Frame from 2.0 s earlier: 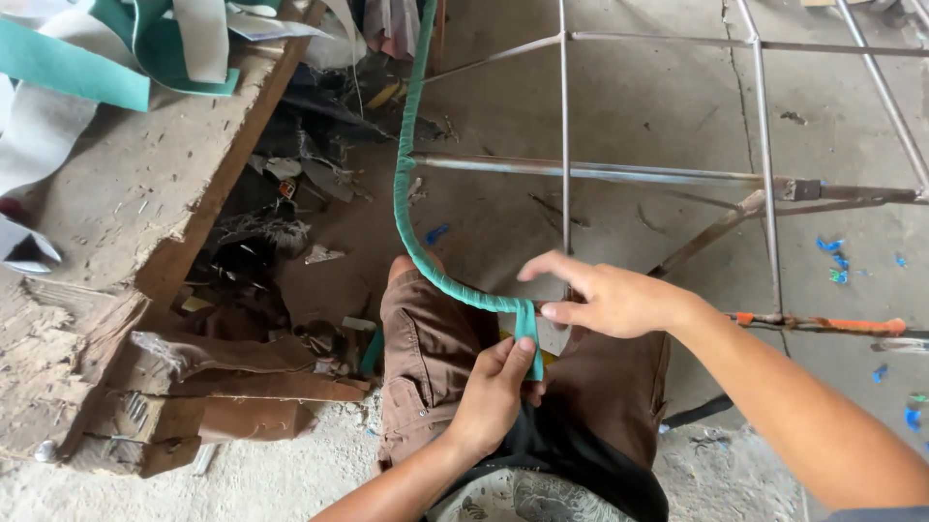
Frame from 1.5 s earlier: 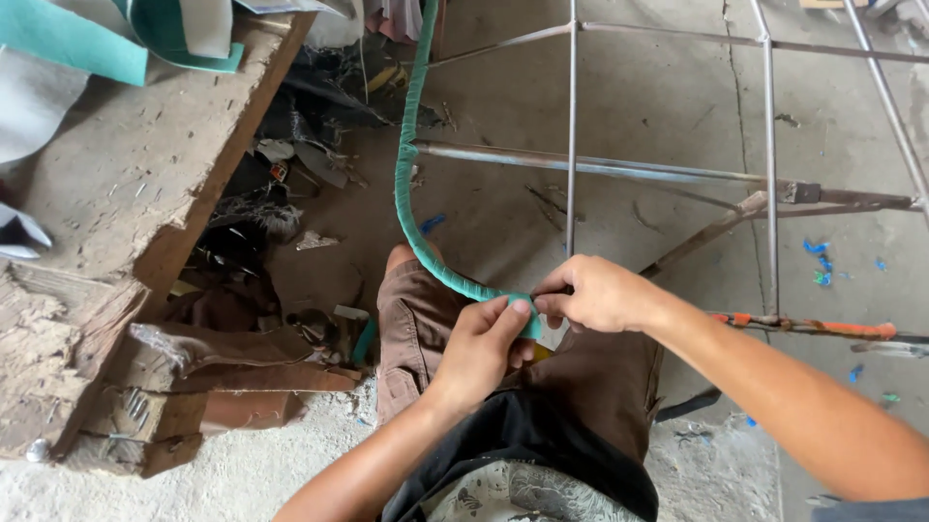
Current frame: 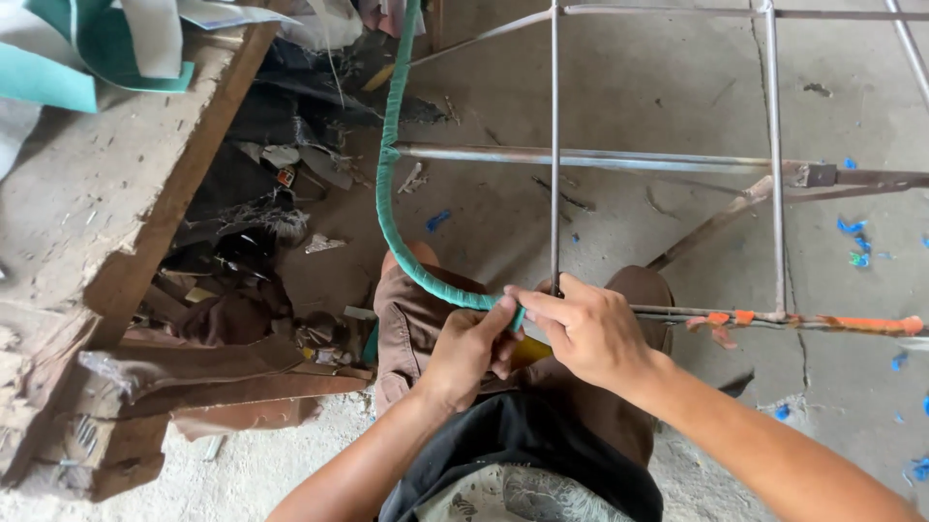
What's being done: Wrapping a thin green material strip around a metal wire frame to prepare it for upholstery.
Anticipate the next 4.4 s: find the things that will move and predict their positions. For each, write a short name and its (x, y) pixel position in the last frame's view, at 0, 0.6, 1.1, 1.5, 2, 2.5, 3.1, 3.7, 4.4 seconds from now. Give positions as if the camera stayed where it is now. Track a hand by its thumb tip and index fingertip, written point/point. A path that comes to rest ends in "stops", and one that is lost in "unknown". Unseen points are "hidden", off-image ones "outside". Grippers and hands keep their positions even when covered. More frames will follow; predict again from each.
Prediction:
metal wire frame: (668, 161) (673, 162) (664, 159) (649, 161) (639, 158) (640, 154) (635, 157) (671, 154) (662, 151)
green material strip: (514, 313) (528, 328) (506, 308) (510, 306) (517, 305) (519, 297) (521, 303) (507, 303) hidden
green material strip: (44, 80) (44, 80) (44, 80) (44, 80) (44, 80) (31, 60) (181, 333) (521, 369) (520, 349)
left hand: (505, 298)/(524, 340) (535, 353)/(539, 382) (519, 301)/(497, 316) (526, 302)/(508, 320) (483, 380)/(471, 374) (68, 81)/(59, 44) outside (529, 326)/(527, 343) (523, 354)/(528, 377)
right hand: (539, 312)/(511, 297) (546, 322)/(538, 304) (522, 303)/(528, 309) (528, 303)/(541, 304) (530, 305)/(545, 303) (530, 306)/(543, 294) (539, 313)/(542, 302) (538, 320)/(540, 305) (528, 310)/(540, 307)

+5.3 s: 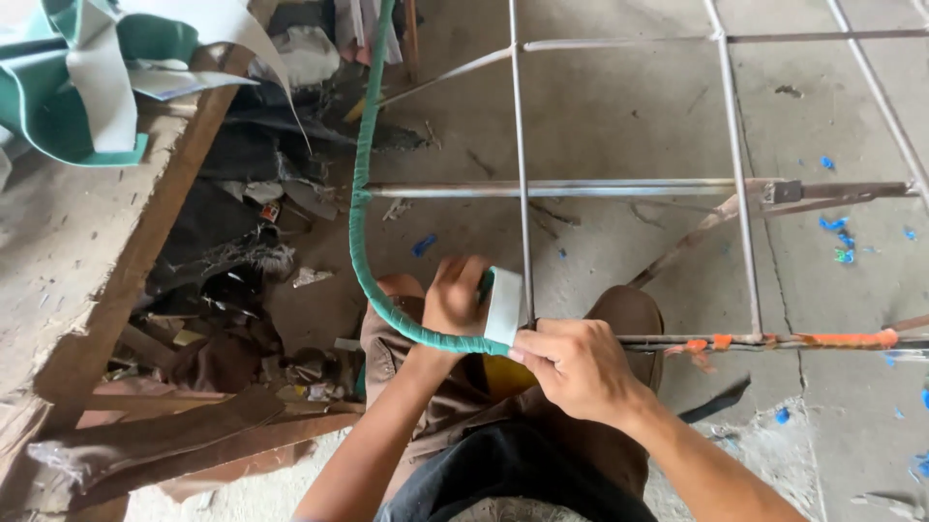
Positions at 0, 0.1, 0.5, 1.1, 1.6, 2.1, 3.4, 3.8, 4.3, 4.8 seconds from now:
metal wire frame: (639, 187) (639, 192) (653, 196) (654, 199) (639, 208) (623, 186) (647, 208) (645, 200) (628, 186) (629, 200)
green material strip: (502, 304) (499, 338) (502, 346) (494, 359) (507, 416) (493, 262) (502, 400) (529, 402) (505, 290) (534, 321)
left hand: (496, 294)/(489, 283) (486, 342)/(472, 339) (499, 362)/(489, 330) (466, 365)/(464, 318) (513, 454)/(517, 497) (520, 273)/(503, 281) (498, 397)/(504, 435) (537, 431)/(545, 465) (502, 270)/(492, 268) (475, 313)/(469, 312)
right hand: (517, 352)/(517, 355) (520, 353)/(515, 359) (519, 351)/(516, 359) (524, 350)/(499, 345) (530, 355)/(502, 345) (533, 328)/(491, 309) (515, 384)/(527, 325) (529, 357)/(524, 338) (539, 336)/(500, 305) (579, 384)/(572, 376)

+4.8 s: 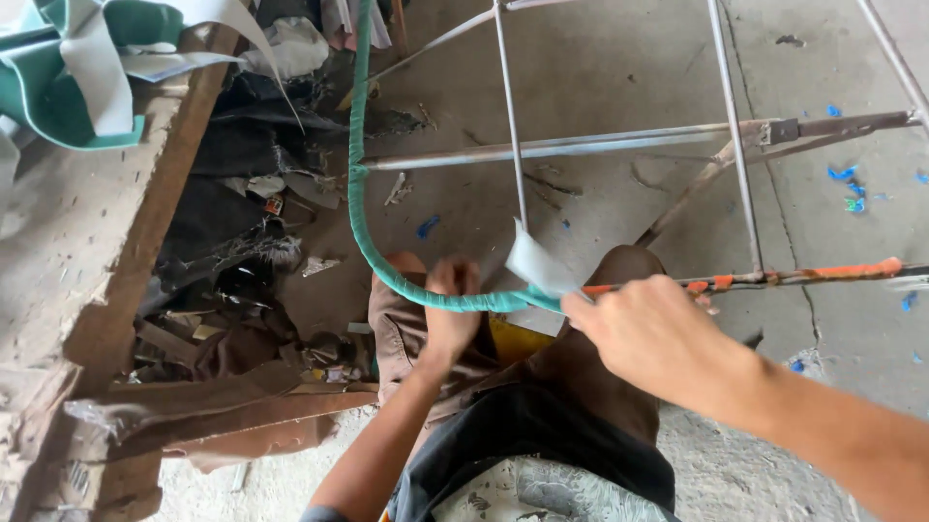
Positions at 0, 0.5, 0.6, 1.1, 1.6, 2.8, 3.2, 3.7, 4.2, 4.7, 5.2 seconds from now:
metal wire frame: (624, 141) (622, 142) (622, 142) (631, 137) (629, 129) (650, 132) (646, 131) (632, 133) (627, 121) (640, 134) (640, 134)
green material strip: (537, 270) (552, 364) (539, 329) (568, 363) (571, 243) (536, 328) (538, 324) (550, 352) (562, 251) (573, 320) (568, 322)
left hand: (481, 273)/(475, 272) (548, 331)/(563, 347) (544, 336)/(559, 362) (564, 347)/(572, 368) (582, 204)/(568, 220) (531, 315)/(554, 352) (533, 315)/(554, 354) (548, 373)/(575, 412) (574, 229)/(553, 235) (529, 312)/(545, 300) (570, 332)/(577, 369)
right hand: (586, 327)/(579, 321) (577, 466)/(599, 458) (584, 411)/(601, 378) (536, 320)/(566, 289) (538, 265)/(575, 303) (555, 306)/(561, 281) (569, 301)/(563, 284) (570, 296)/(561, 284) (555, 278)/(579, 284) (574, 360)/(567, 346) (601, 355)/(597, 330)

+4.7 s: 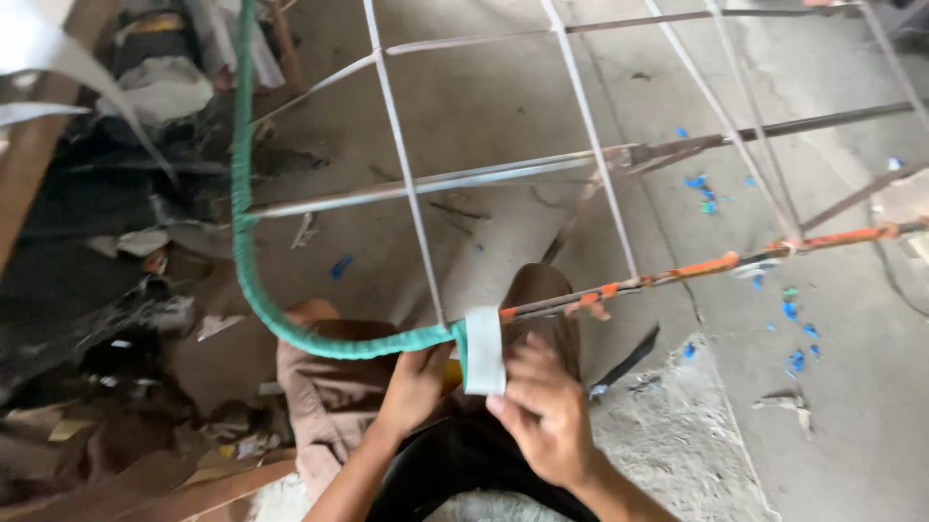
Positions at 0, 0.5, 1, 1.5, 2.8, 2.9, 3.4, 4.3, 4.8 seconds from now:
metal wire frame: (515, 171) (515, 171) (513, 159) (510, 162) (518, 162) (510, 167) (593, 126) (591, 154) (580, 160)
green material strip: (482, 351) (479, 353) (480, 344) (489, 279) (472, 329) (468, 333) (467, 329) (486, 353) (477, 378)
left hand: (445, 346)/(460, 331) (485, 361)/(497, 396) (505, 347)/(498, 361) (491, 265)/(479, 247) (488, 322)/(482, 322) (480, 326)/(481, 326) (469, 322)/(473, 322) (466, 320)/(472, 329) (450, 324)/(462, 351)
right hand: (488, 392)/(480, 378) (510, 384)/(504, 359) (493, 301)/(501, 321) (477, 303)/(522, 327) (643, 177)/(649, 138) (670, 116)/(690, 64) (719, 125)/(725, 97) (722, 91)/(710, 129) (720, 107)/(705, 133)

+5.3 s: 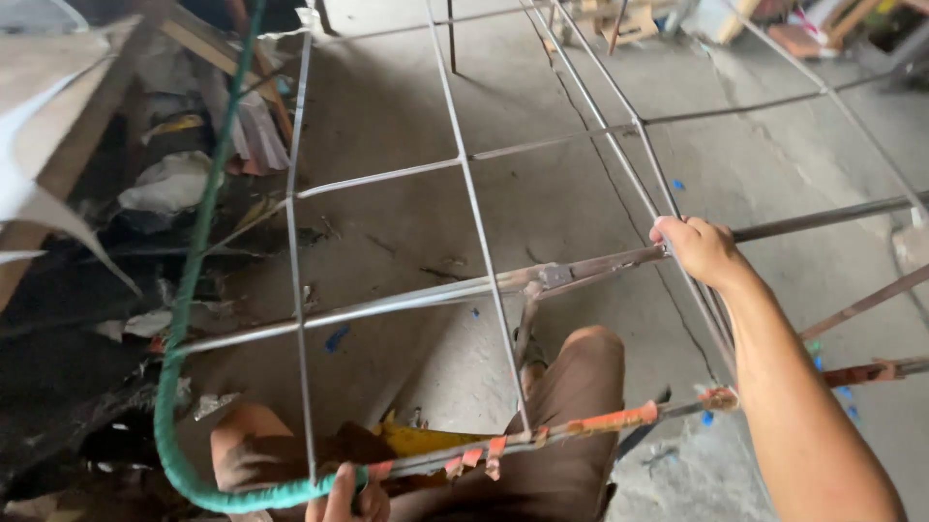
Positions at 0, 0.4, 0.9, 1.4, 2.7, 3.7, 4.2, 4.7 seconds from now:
metal wire frame: (491, 276) (503, 280) (468, 226) (431, 228) (397, 221) (428, 226) (416, 231) (402, 221)
green material strip: (353, 480) (342, 476) (318, 395) (291, 357) (333, 389) (309, 347) (311, 367) (343, 344)
left hand: (350, 465)/(364, 498) (351, 469)/(345, 464) (299, 337)/(294, 370) (288, 365)/(302, 392) (336, 428)/(345, 453) (271, 337)/(296, 372) (315, 378)/(330, 406) (352, 330)/(360, 344)
right hand: (664, 226)/(654, 248) (676, 255)/(663, 276) (631, 193)/(620, 228) (403, 293)/(391, 277) (297, 334)/(320, 358) (335, 360)/(345, 359) (323, 340)/(333, 344) (317, 330)/(337, 354)

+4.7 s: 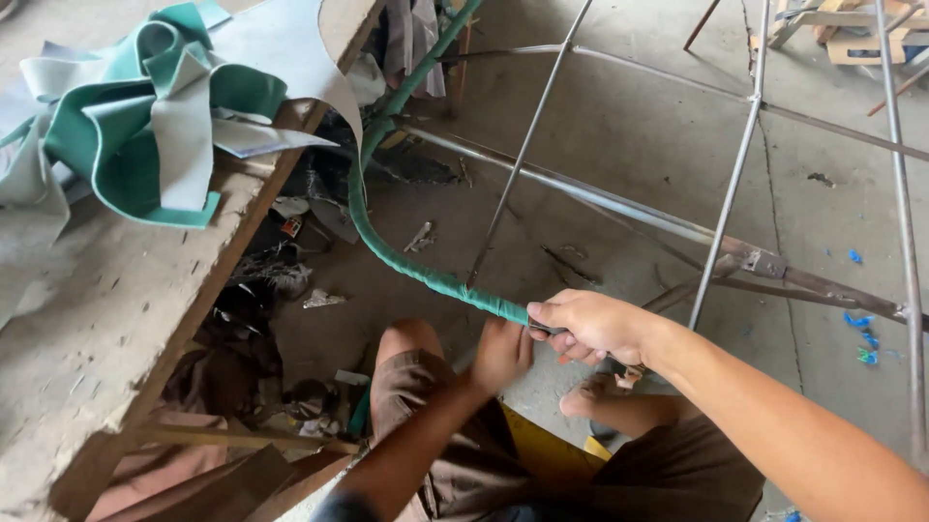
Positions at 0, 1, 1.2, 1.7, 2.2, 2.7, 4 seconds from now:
metal wire frame: (682, 228) (716, 250) (709, 251) (693, 238) (716, 243) (748, 265) (609, 220)
green material strip: (515, 315) (541, 343) (538, 350) (525, 323) (561, 316) (563, 355) (544, 327)
left hand: (532, 306)/(530, 320) (544, 332)/(536, 364) (535, 360)/(540, 396) (535, 321)/(537, 322) (528, 319)/(539, 335) (560, 335)/(548, 367) outside
right hand: (528, 306)/(541, 339) (565, 351)/(537, 322) (564, 348)/(534, 319) (543, 298)/(557, 352) (557, 327)/(531, 318) (581, 349)/(556, 330) (555, 315)/(564, 330)

